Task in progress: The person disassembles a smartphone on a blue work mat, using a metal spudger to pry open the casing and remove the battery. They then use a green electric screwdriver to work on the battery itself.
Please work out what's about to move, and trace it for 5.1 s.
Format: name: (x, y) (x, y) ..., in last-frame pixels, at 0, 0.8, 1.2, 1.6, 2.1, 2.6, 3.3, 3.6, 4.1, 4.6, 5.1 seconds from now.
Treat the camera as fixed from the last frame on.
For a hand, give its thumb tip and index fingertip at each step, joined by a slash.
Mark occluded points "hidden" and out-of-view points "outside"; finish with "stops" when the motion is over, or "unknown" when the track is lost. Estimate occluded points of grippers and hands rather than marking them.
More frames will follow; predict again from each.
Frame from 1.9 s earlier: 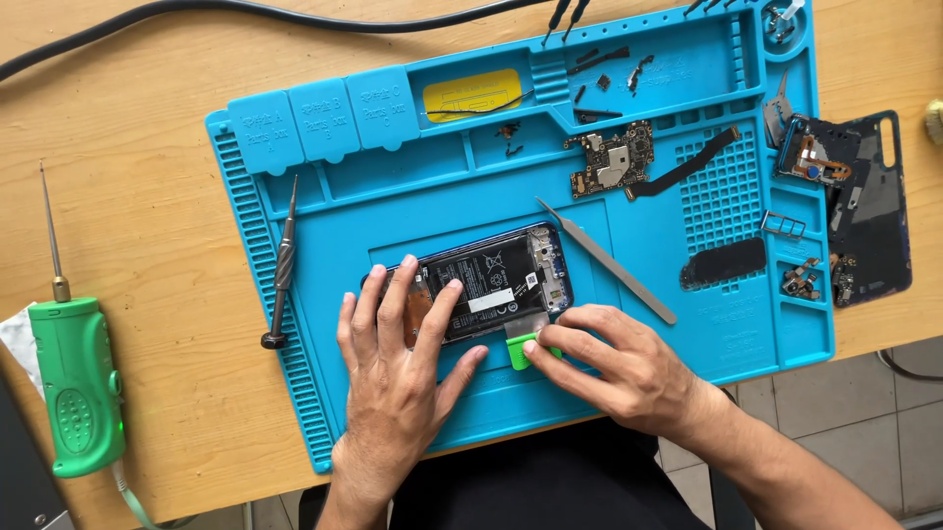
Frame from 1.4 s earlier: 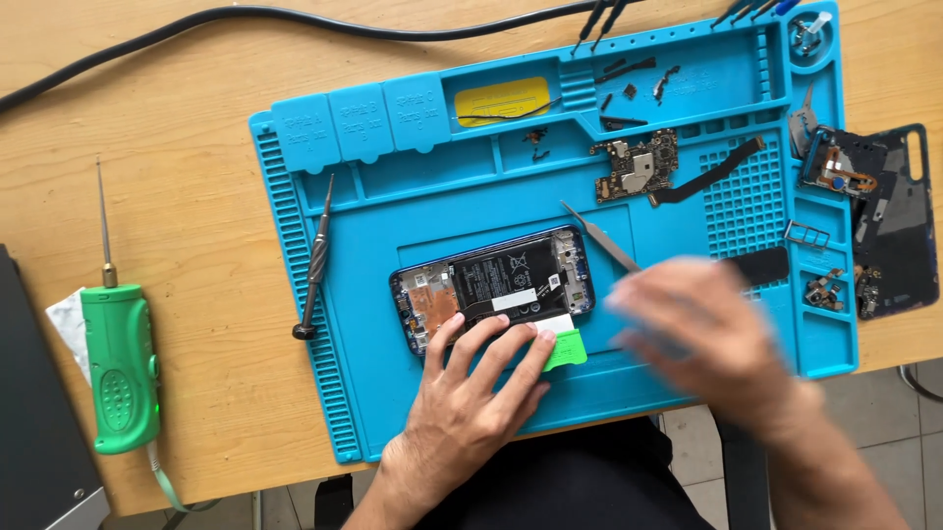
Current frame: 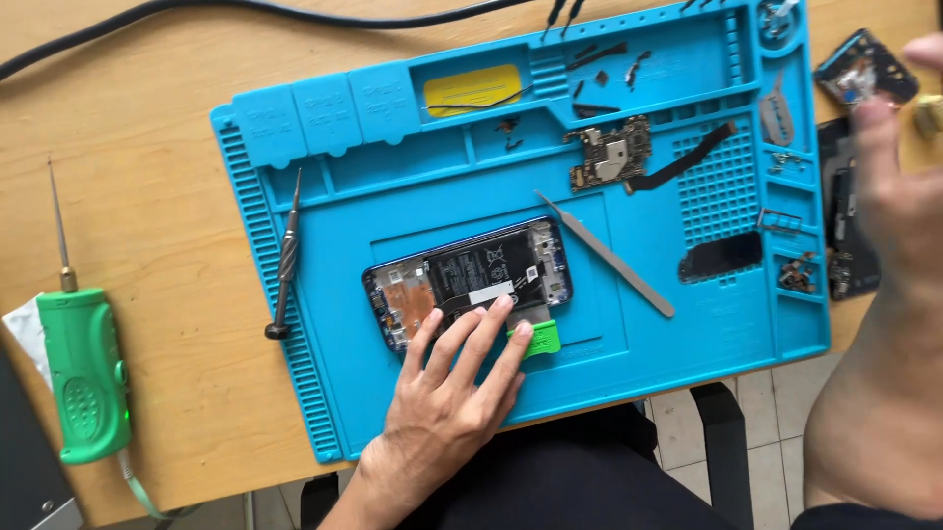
blue smartphone frame: (467, 284) (469, 285) (470, 280) (468, 281) (468, 279) (466, 283) (463, 284) (457, 284) (462, 277) (461, 312) (474, 313)
black phone battery: (483, 278) (484, 279) (486, 274) (485, 275) (484, 274) (482, 277) (479, 279) (475, 280) (478, 277) (478, 311) (484, 312)
green pry card with metal blade: (536, 333) (535, 327) (537, 325) (536, 326) (534, 323) (529, 332) (522, 336) (528, 349) (297, 314) stops
metal tweezers: (609, 259) (695, 220) (673, 289) (677, 279) (668, 283) (634, 257) (624, 298) (625, 300) (579, 307) (566, 333) (566, 318)
gray precision screwdriver: (287, 258) (287, 258) (287, 258) (287, 258) (287, 258) (287, 258) (287, 258) (287, 258) (288, 261) (267, 251) (267, 251)
small black motherboard cover: (863, 74) (825, 81) stops
left hand: (519, 367)/(527, 326) (522, 359)/(525, 322) (523, 359)/(528, 322) (524, 359)/(527, 323) (526, 360)/(525, 321) (522, 361)/(522, 325) (506, 348)/(517, 328) (504, 344)/(503, 339) (467, 329)/(438, 237) (502, 345)/(458, 262) (506, 321)/(460, 269)
right hand: (835, 116)/(855, 79) (647, 269)/(715, 228) (614, 269)/(601, 249) (616, 261)/(606, 241) (606, 271)/(579, 245) (622, 289)/(622, 219) (620, 295)/(582, 286) (612, 302)/(587, 281) (634, 324)/(567, 295) (595, 343)/(581, 313) (581, 321)/(590, 307)

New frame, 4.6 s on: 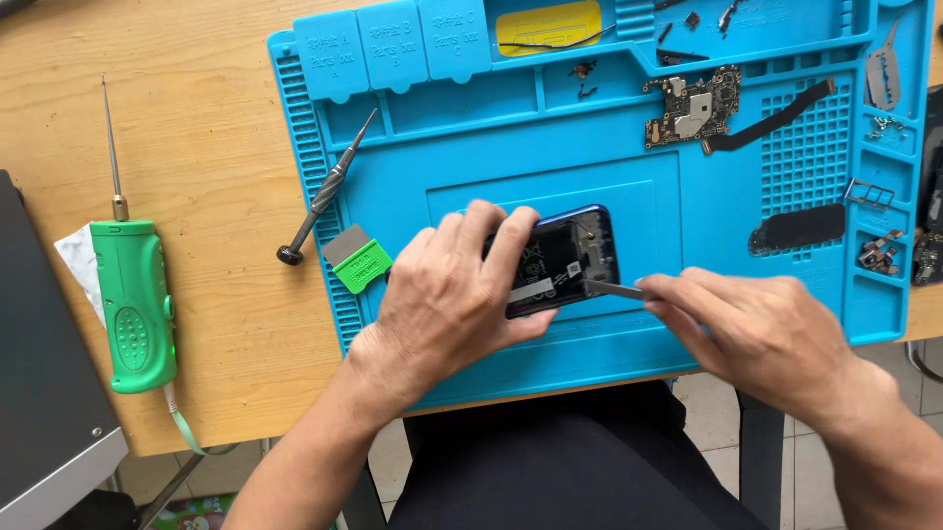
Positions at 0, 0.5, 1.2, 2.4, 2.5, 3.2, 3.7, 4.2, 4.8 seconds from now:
blue smartphone frame: (516, 268) (537, 267) (538, 262) (539, 271) (539, 272) (519, 250) (605, 297) (625, 281) (647, 289)
black phone battery: (535, 266) (548, 265) (547, 261) (548, 270) (548, 271) (531, 251) (592, 292) (613, 267) (509, 205)
metal tweezers: (634, 293) (636, 276) (623, 270) (632, 275) (632, 275) (655, 246) (709, 223) stops
left hand: (557, 304)/(523, 210) (572, 275)/(532, 215) (569, 269)/(531, 210) (568, 265)/(540, 215) (570, 266)/(540, 215) (539, 286)/(517, 189) (610, 361)/(585, 252) (634, 318)/(610, 245) (472, 217)/(500, 178)
right hand: (655, 308)/(643, 275) (647, 283)/(656, 269) (625, 276)/(653, 272) (617, 276)/(650, 283) (617, 277)/(649, 283) (666, 250)/(701, 251) (658, 392)/(696, 163) (643, 339)/(681, 152) (714, 289)/(702, 139)

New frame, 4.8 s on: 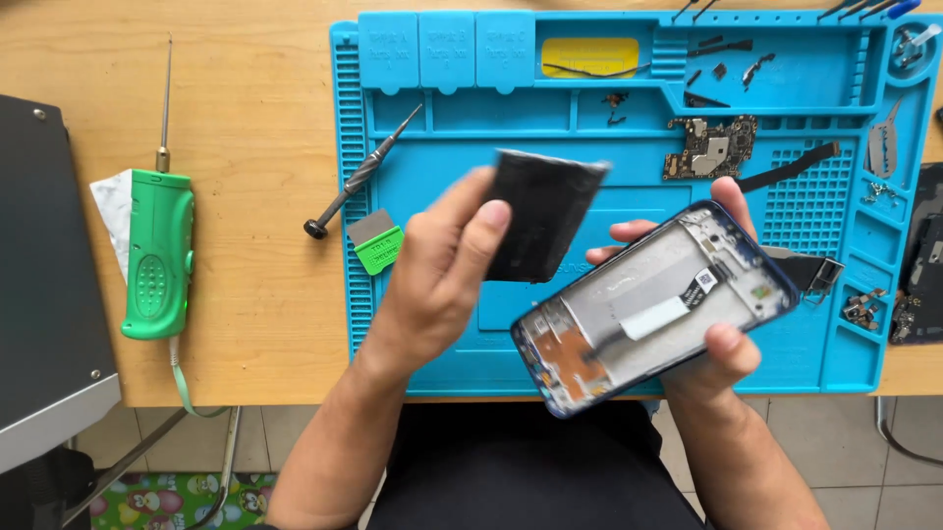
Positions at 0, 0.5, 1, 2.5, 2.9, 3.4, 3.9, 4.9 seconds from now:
blue smartphone frame: (654, 309) (652, 263) (533, 38) (558, 86) stops
black phone battery: (539, 215) (433, 244) (513, 315) (565, 280) (561, 289) (581, 277) (576, 263) (570, 313)
left hand: (510, 218)/(535, 189) (472, 242)/(447, 210) (507, 304)/(533, 274) (520, 340)/(539, 298) (527, 317)/(551, 267) (546, 304)/(567, 251) (551, 292)/(542, 230) (516, 329)/(564, 296)
right hand: (715, 316)/(718, 183) (695, 194)/(626, 134) outside (599, 352)/(588, 302) (610, 330)/(593, 298) (636, 299)/(620, 280) (618, 322)/(593, 284) (627, 343)/(601, 335)

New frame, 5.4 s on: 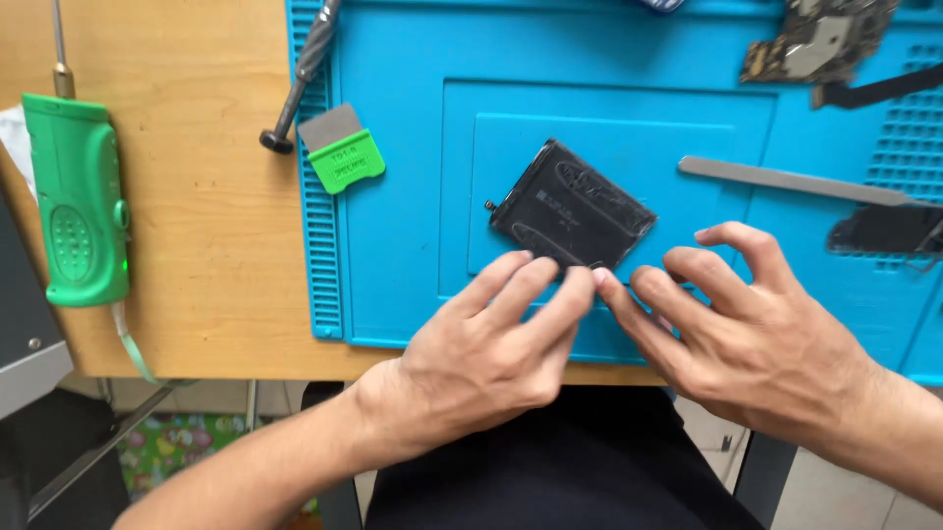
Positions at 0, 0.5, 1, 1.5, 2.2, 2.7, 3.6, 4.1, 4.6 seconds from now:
black phone battery: (573, 212) (609, 248) (695, 285) (623, 324) (571, 339) (571, 339) (475, 25) (478, 39) (484, 36)
green electric screwdriver: (78, 199) (78, 199) (78, 199) (78, 199) (54, 142) (742, 231) (703, 162) (708, 168) (703, 171)
left hand: (589, 302)/(586, 283) (562, 297)/(619, 184) (669, 308)/(701, 276) (632, 316)/(638, 239) (101, 135)/(2, 83) (660, 294)/outside (501, 99)/outside (491, 121)/outside (493, 121)/outside
right hand: (642, 293)/(612, 274) (688, 312)/(657, 285) (721, 243)/(735, 213) (706, 243)/(691, 229) (747, 237)/(716, 237) (854, 129)/outside (645, 201)/(681, 104) (649, 202)/(677, 113) (644, 208)/(668, 113)

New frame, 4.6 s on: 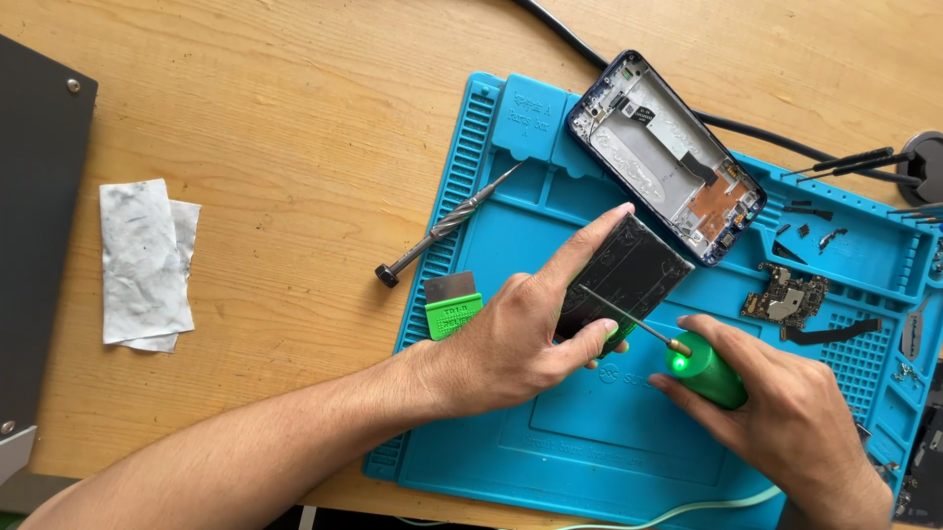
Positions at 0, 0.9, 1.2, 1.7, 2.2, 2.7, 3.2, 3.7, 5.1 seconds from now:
left hand: (608, 330)/(629, 206) (608, 336)/(631, 209) (614, 342)/(634, 211) (617, 344)/(631, 210) (617, 338)/(626, 205) (617, 335)/(624, 203) (620, 339)/(628, 205) (620, 342)/(630, 208) (627, 342)/(624, 202)

